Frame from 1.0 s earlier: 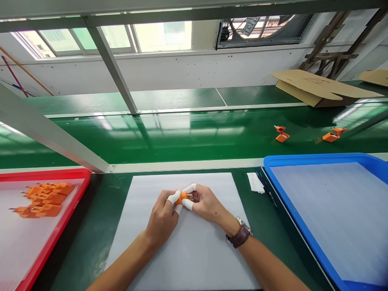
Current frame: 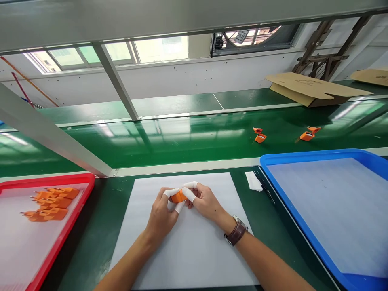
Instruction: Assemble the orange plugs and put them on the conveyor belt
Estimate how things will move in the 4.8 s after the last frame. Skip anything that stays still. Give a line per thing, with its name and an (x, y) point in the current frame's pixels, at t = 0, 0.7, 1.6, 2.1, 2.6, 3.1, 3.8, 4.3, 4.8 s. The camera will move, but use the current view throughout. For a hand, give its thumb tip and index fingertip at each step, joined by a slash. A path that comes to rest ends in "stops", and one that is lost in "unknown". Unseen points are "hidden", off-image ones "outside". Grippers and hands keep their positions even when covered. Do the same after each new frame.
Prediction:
orange plug: (178, 196) (178, 197) (61, 207) hidden hidden hidden hidden hidden hidden
orange plug: (260, 137) (260, 137) (260, 137) (260, 137) (260, 137) (242, 134) (164, 260) (168, 208) (168, 206)
left hand: (178, 201)/(180, 192) (180, 203)/(177, 189) (63, 215)/(67, 202) (97, 183)/(102, 173) (209, 154)/(203, 145) (207, 143)/(203, 141) (167, 205)/(170, 189) (169, 204)/(172, 193) (167, 209)/(173, 196)
right hand: (185, 191)/(183, 192) (185, 191)/(183, 189) (183, 201)/(180, 194) (183, 198)/(179, 193) (185, 195)/(179, 193) (186, 196)/(181, 194) (183, 193)/(181, 188) (178, 205)/(175, 196) (180, 200)/(177, 197)

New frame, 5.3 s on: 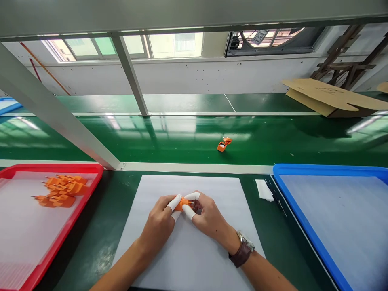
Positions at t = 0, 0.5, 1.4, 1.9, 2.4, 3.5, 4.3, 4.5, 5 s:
orange plug: (183, 205) (183, 205) outside (6, 216) hidden hidden hidden hidden hidden
orange plug: (223, 145) (223, 145) (223, 145) (223, 145) (223, 145) (185, 224) (175, 215) stops
left hand: (171, 208)/(183, 196) (174, 207)/(184, 195) (45, 189)/(25, 179) (40, 207)/(39, 200) (119, 166)/(117, 159) (169, 204)/(179, 193) (171, 206)/(175, 197) (170, 205)/(175, 199) (173, 204)/(174, 198)
right hand: (186, 207)/(183, 203) (185, 205)/(184, 202) (187, 203)/(185, 206) (188, 203)/(186, 195) (194, 193)/(190, 188) (187, 203)/(185, 196) (184, 212)/(183, 200) (184, 211)/(181, 198) (182, 211)/(178, 203)

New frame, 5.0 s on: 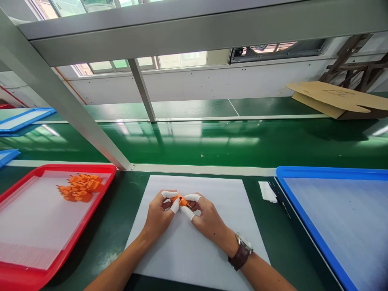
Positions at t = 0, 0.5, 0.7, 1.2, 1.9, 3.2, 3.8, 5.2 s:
orange plug: (180, 201) (186, 201) (187, 200) (185, 196) (185, 194) (48, 195) hidden hidden
left hand: (178, 200)/(179, 196) (183, 207)/(186, 197) (183, 206)/(186, 198) (182, 207)/(187, 199) (182, 203)/(182, 190) (61, 195)/(61, 190) (62, 191)/(62, 188) (86, 166)/(95, 154)
right hand: (186, 207)/(183, 199) (190, 205)/(187, 202) (190, 205)/(188, 203) (188, 203)/(186, 203) (197, 189)/(192, 196) (188, 204)/(186, 201) stops

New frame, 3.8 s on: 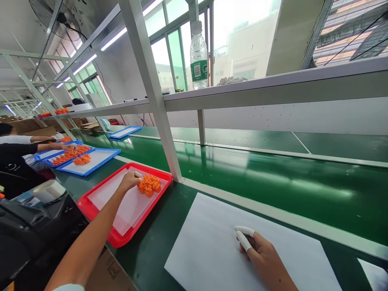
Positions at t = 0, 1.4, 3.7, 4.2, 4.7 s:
left hand: (141, 180)/(142, 179) (165, 168)/(170, 161) (256, 222)/(255, 226) (252, 213)/(250, 220) (244, 202)/(242, 212)

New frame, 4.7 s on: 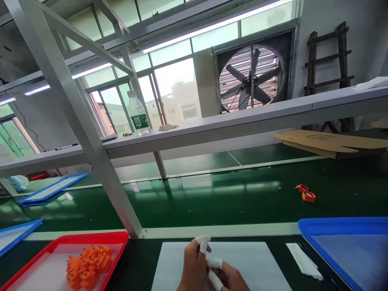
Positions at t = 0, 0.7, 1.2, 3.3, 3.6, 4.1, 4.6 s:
orange plug: (307, 195) (307, 195) (307, 195) (273, 198) (312, 257) (218, 273) (202, 251)
left hand: (206, 236)/(208, 249) (210, 241)/(207, 231) (208, 244)/(211, 236) (249, 199)/(243, 202) (233, 242)/(226, 225) (215, 284)/(212, 265) (205, 273)/(200, 258)

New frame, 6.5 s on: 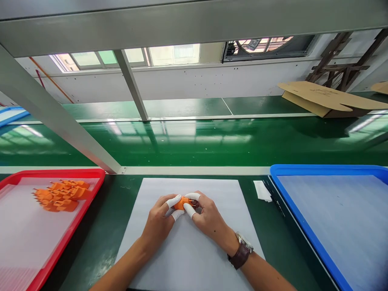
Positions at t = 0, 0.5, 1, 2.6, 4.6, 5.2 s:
orange plug: (182, 203) (182, 205) (181, 203) (6, 222) hidden hidden
left hand: (179, 209)/(182, 198) (179, 210)/(184, 196) (178, 209)/(183, 196) (22, 218)/(15, 216) (188, 198)/(196, 189) (184, 192)/(190, 182)
right hand: (188, 206)/(182, 201) (188, 207)/(183, 201) (189, 204)/(184, 189) (185, 210)/(184, 209) unknown

